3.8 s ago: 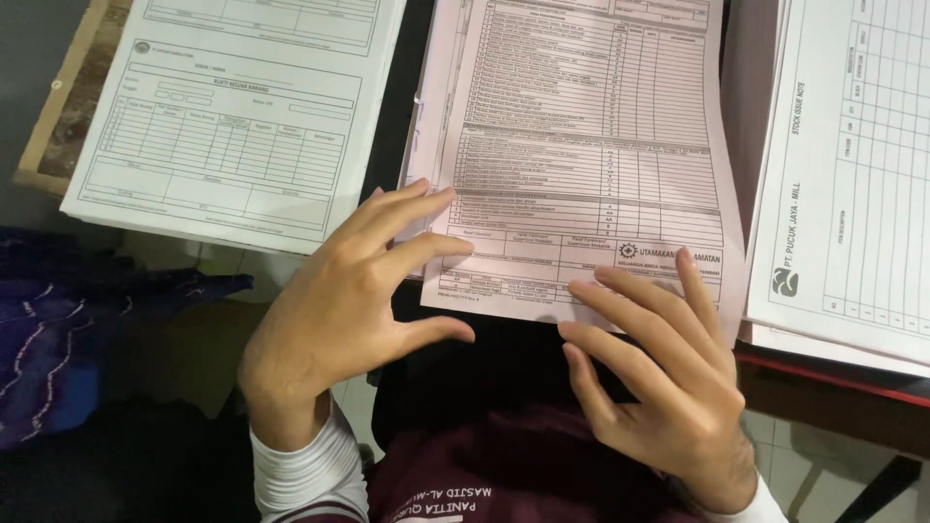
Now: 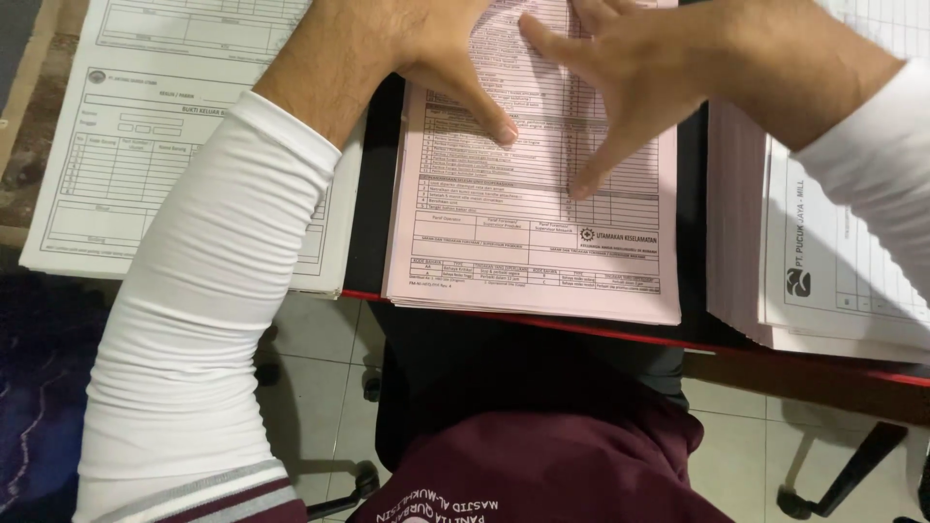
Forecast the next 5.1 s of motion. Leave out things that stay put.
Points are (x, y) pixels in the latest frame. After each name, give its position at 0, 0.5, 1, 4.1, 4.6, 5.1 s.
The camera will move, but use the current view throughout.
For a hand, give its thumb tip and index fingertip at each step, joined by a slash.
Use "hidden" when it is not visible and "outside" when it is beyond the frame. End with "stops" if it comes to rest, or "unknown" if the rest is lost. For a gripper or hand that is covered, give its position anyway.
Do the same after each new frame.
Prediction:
pink printed form: (541, 153) (540, 128) (540, 128) (540, 128) (540, 128) hidden
white stock issue note sheet: (857, 203) (857, 203) (857, 203) (363, 151) (277, 142) (281, 135)
pink printed form: hidden hidden hidden (874, 140) (776, 127) (658, 175)
right hand: (570, 204)/(523, 14) (595, 481)/(570, 277) (853, 289)/(889, 266) (892, 347)/(888, 322) (807, 311)/(798, 297) (664, 299)/(639, 313)

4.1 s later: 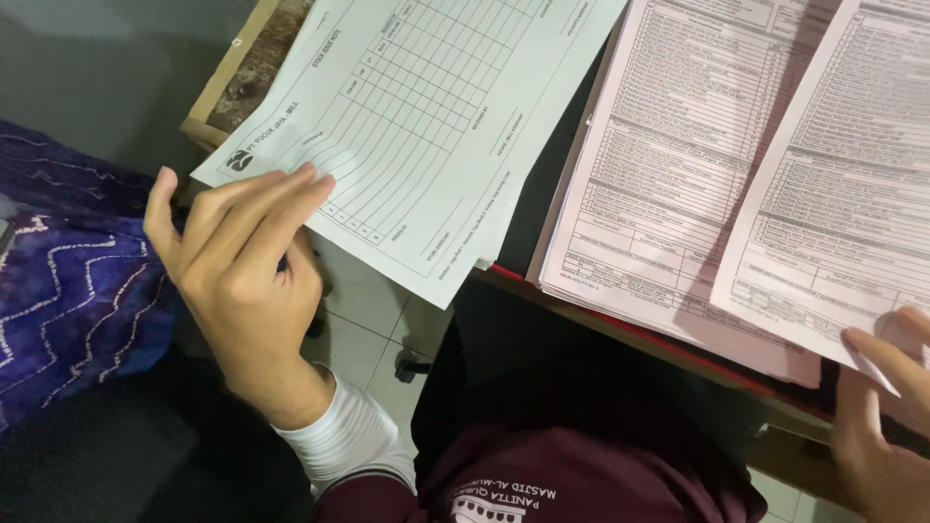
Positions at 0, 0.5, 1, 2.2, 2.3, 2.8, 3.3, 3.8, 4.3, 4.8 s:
white stock issue note sheet: (424, 109) (354, 87) (359, 80) (413, 49) stops
pink printed form: (860, 171) (781, 147) (682, 167) (645, 148) (646, 146) (627, 148) (615, 139) (604, 137) (614, 139) (587, 138)
left hand: (279, 187)/(317, 171) (252, 191)/(296, 168) (276, 216)/(315, 166) (534, 295)/(506, 261) (530, 290)/(509, 248) (627, 358)/(617, 254) (606, 334)/(594, 243) (601, 287)/(645, 218) (605, 292)/(648, 219) (590, 325)/(623, 243)
right hand: (858, 356)/(857, 332) (789, 314)/(784, 300) (673, 279)/(652, 287) (643, 330)/(672, 284) (640, 329)/(666, 286) (597, 335)/(632, 284) (584, 336)/(622, 282) (583, 334)/(618, 279) (584, 358)/(620, 291) (579, 355)/(628, 284)

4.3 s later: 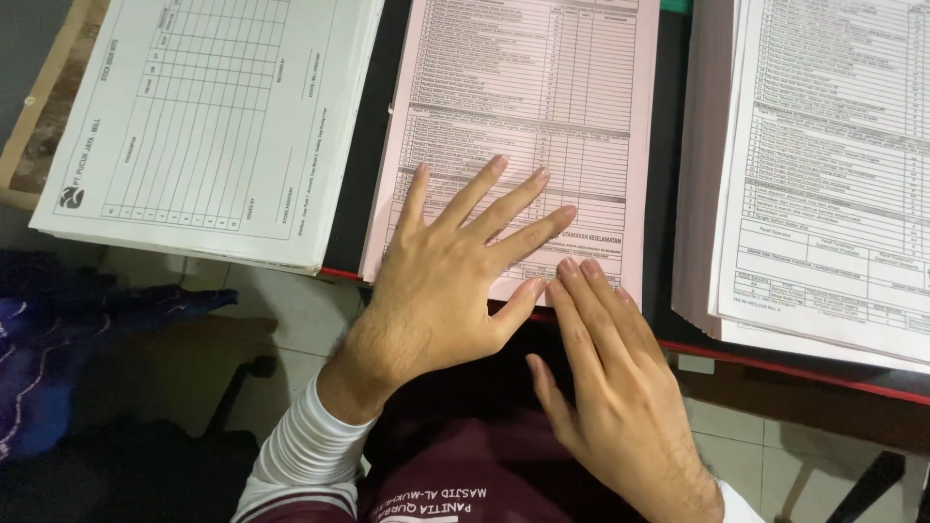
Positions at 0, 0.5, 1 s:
pink printed form: (519, 134) (496, 137) (522, 135)
left hand: (544, 285)/(571, 206) (543, 318)/(553, 233) (490, 290)/(471, 212)

